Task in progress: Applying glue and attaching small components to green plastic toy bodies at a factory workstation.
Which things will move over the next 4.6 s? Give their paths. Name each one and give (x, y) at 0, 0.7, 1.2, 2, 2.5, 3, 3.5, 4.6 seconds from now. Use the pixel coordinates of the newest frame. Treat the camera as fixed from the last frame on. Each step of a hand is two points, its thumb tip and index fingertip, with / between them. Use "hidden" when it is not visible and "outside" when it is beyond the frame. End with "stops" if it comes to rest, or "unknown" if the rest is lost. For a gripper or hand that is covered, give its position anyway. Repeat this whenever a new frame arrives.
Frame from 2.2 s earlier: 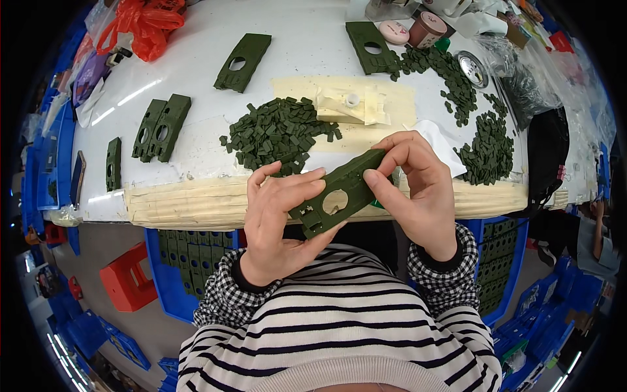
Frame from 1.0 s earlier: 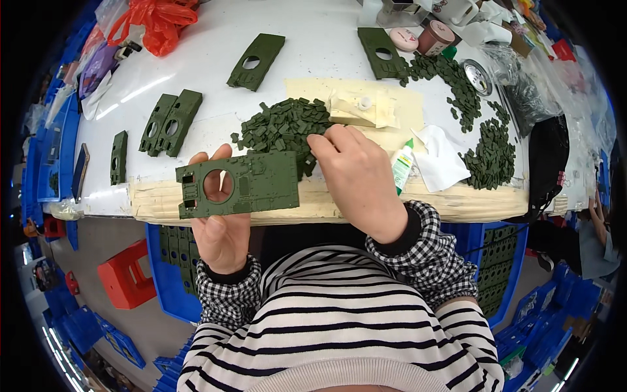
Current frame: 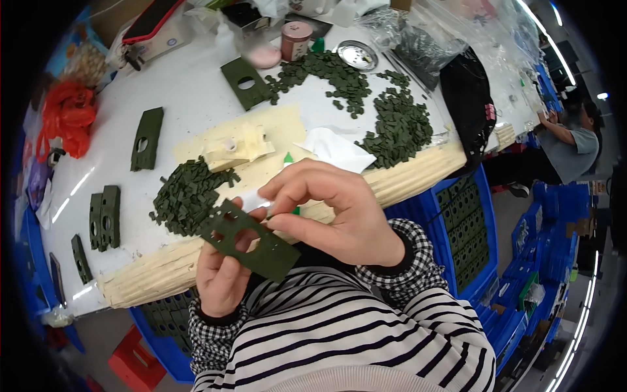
green plastic toy tank hull: (249, 241) (254, 234) (254, 234) (254, 233) (254, 266) (231, 251) (221, 257) (206, 241)
small green plastic piece: (268, 218) (245, 232) (245, 230) (244, 228) hidden hidden hidden hidden
left hand: (231, 259)/(230, 202) (256, 253)/(255, 208) (258, 252)/(259, 211) (258, 250)/(258, 211) (234, 261)/(273, 240) (253, 283)/(229, 206) (238, 286)/(218, 217) (197, 267)/(211, 205)
right hand: (281, 224)/(282, 214) (257, 234)/(259, 228) (256, 235)/(260, 229) (256, 232)/(260, 224) (268, 248)/(249, 196) (271, 272)/(251, 197) (387, 127)/(388, 122) (295, 210)/(294, 201)

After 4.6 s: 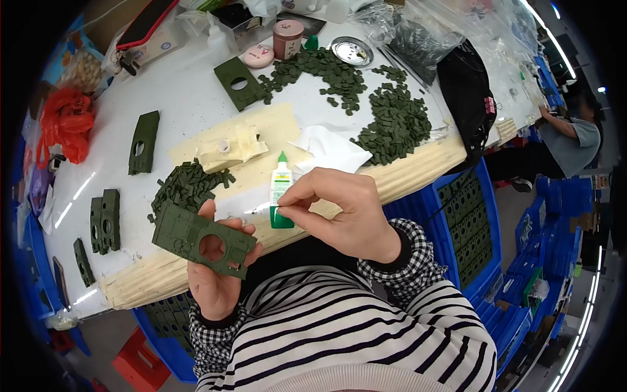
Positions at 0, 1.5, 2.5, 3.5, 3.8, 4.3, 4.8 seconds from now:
green plastic toy tank hull: (204, 241) (205, 224) (208, 225) (202, 228) (198, 233) (197, 233) (240, 263)
small green plastic piece: (277, 207) (252, 239) (253, 241) hidden hidden hidden hidden
left hand: (194, 266)/(209, 205) (216, 245)/(208, 189) (221, 246)/(214, 192) (212, 253)/(204, 188) (213, 256)/(194, 193) (201, 258)/(199, 192) (200, 268)/(255, 250)
right hand: (291, 209)/(290, 200) (260, 242)/(262, 236) (261, 242)/(263, 233) (263, 253)/(251, 238) (261, 249)/(252, 236) (259, 257)/(251, 240) (264, 230)/(253, 225)

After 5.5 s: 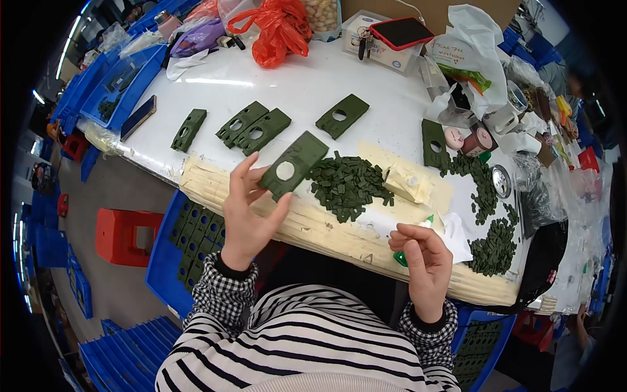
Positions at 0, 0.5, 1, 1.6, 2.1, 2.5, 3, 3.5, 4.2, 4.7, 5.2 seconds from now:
green plastic toy tank hull: (294, 165) (279, 152) stops
green plastic toy tank hull: (264, 131) (264, 131) (262, 128) (325, 188) (344, 199) (357, 207) (387, 240) (390, 240) (387, 240) (385, 244) (383, 246)
small green plastic piece: hidden hidden hidden hidden hidden hidden (431, 237) (413, 239) (406, 235) (403, 236) (401, 236)
left hand: (286, 196)/(254, 152) (272, 169)/(253, 143) (254, 146)/(252, 133) (310, 212)/(306, 168) (330, 218)/(327, 185) (345, 228)/(340, 191) (365, 256)/(382, 217) (369, 257)/(387, 224) (369, 257)/(385, 223) (367, 260)/(385, 228) (366, 262)/(381, 230)
right hand: (407, 241)/(400, 229) (410, 266)/(402, 262) (422, 272)/(418, 268) (484, 223)/(487, 223) (504, 218)/(505, 219) (502, 220)/(509, 213) (432, 253)/(439, 239) (420, 246)/(423, 238) (412, 243)/(415, 238) (408, 245)/(410, 242) (407, 244)/(411, 243)

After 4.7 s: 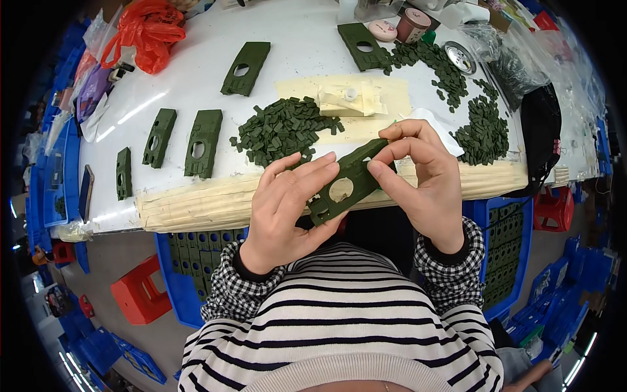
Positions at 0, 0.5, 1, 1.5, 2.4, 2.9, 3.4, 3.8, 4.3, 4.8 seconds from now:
green plastic toy tank hull: (349, 181) (347, 184) (345, 186) (337, 192) (247, 189) (255, 189) (263, 190) (267, 192) (310, 196) (327, 195)
small green plastic piece: hidden hidden hidden hidden hidden hidden hidden hidden (342, 154) (326, 178)
left hand: (339, 206)/(336, 166) (339, 209)/(334, 170) (336, 211)/(333, 175) (331, 226)/(304, 168) (213, 210)/(212, 148) (222, 207)/(221, 145) (233, 209)/(232, 145) (238, 210)/(237, 146) (289, 200)/(290, 140) (312, 203)/(308, 143)
right hand: (377, 170)/(378, 166) (376, 169)/(380, 167) (370, 173)/(379, 170) (379, 170)/(385, 159) (325, 144)/(328, 136) (321, 143)/(330, 134) (321, 151)/(330, 143) (321, 152)/(330, 144) (348, 159)/(345, 147) (345, 184)/(333, 175)

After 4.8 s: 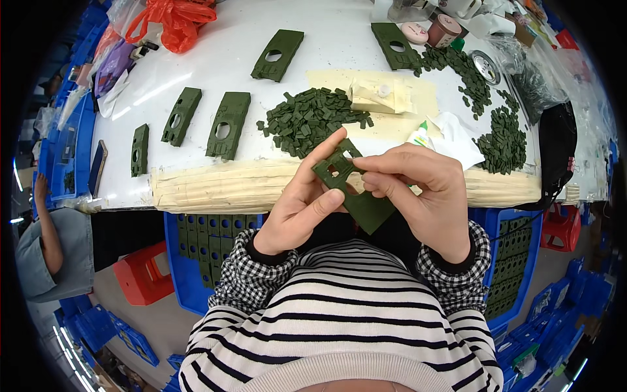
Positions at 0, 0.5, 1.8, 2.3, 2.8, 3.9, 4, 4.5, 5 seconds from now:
green plastic toy tank hull: (355, 187) (356, 184) (357, 183) (358, 184) (355, 218) (341, 183) (337, 183) (340, 166) (333, 167)
small green plastic piece: (357, 169) (361, 173) (343, 172) (342, 173) hidden hidden hidden hidden hidden
small green plastic piece: hidden hidden hidden hidden hidden hidden (482, 136) (461, 155) (369, 199)
left hand: (340, 193)/(339, 133) (345, 192)/(340, 132) (351, 193)/(343, 130) (352, 194)/(344, 133) (339, 209)/(346, 139) (365, 218)/(356, 147) (362, 219)/(351, 148) (362, 195)/(350, 131) (350, 196)/(353, 142)
right hand: (375, 177)/(364, 166) (372, 176)/(373, 172) (354, 176)/(362, 170) (353, 178)/(364, 171) (386, 184)/(382, 152) (489, 138)/(489, 137) (488, 137)/(488, 138) (466, 159)/(468, 144) (382, 201)/(390, 197)

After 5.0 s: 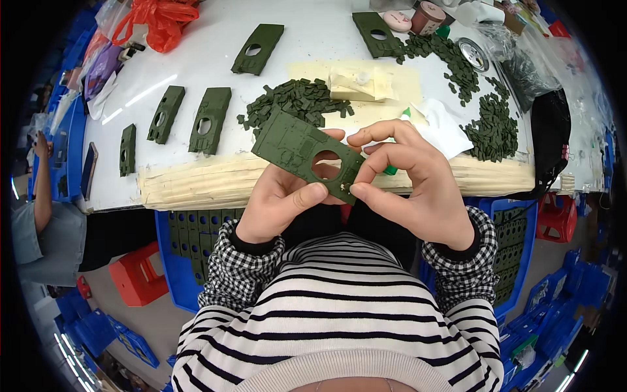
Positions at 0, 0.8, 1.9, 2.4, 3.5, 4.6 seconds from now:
green plastic toy tank hull: (310, 156) (309, 155) (304, 159) (302, 159) (318, 157) (185, 114)
left hand: (327, 185)/(332, 131) (328, 182)/(330, 131) (328, 190)/(319, 120) (328, 188)/(319, 119) (287, 207)/(278, 138) (189, 135)/(159, 122)
right hand: (361, 189)/(370, 184) (358, 189)/(366, 182) (359, 193)/(363, 176) (359, 191)/(362, 177) (380, 130)/(369, 121) (338, 182)/(334, 178)

